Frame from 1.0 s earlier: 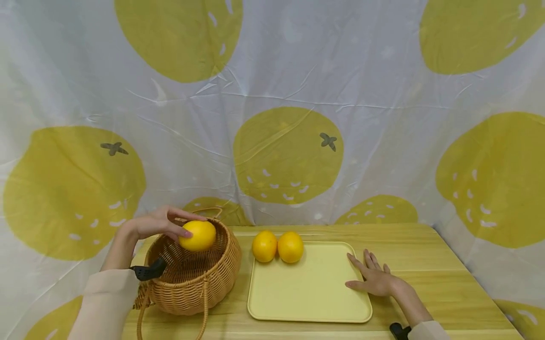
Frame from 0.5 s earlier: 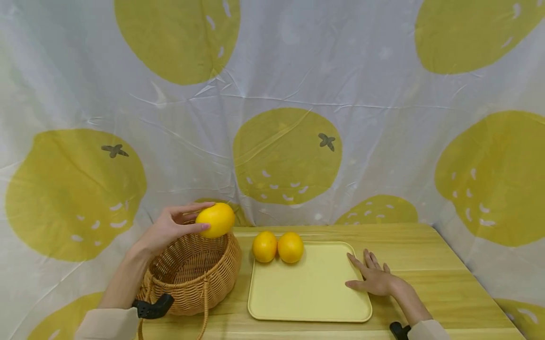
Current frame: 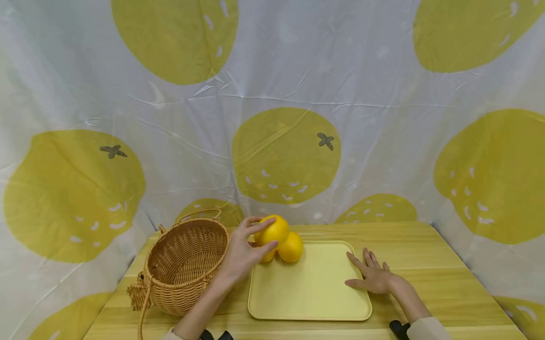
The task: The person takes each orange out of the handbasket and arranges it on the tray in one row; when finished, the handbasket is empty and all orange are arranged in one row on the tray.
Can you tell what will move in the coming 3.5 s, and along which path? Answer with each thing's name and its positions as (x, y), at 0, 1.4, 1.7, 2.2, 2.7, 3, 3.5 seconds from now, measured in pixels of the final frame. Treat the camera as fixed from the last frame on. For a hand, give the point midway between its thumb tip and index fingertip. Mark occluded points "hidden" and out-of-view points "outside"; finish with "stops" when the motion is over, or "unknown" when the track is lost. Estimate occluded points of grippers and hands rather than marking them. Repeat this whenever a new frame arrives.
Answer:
orange: (272, 231) (321, 247) (317, 247) (315, 247) (315, 247) (314, 246) hidden
left hand: (271, 232) (323, 255) (318, 251) (315, 248) stops

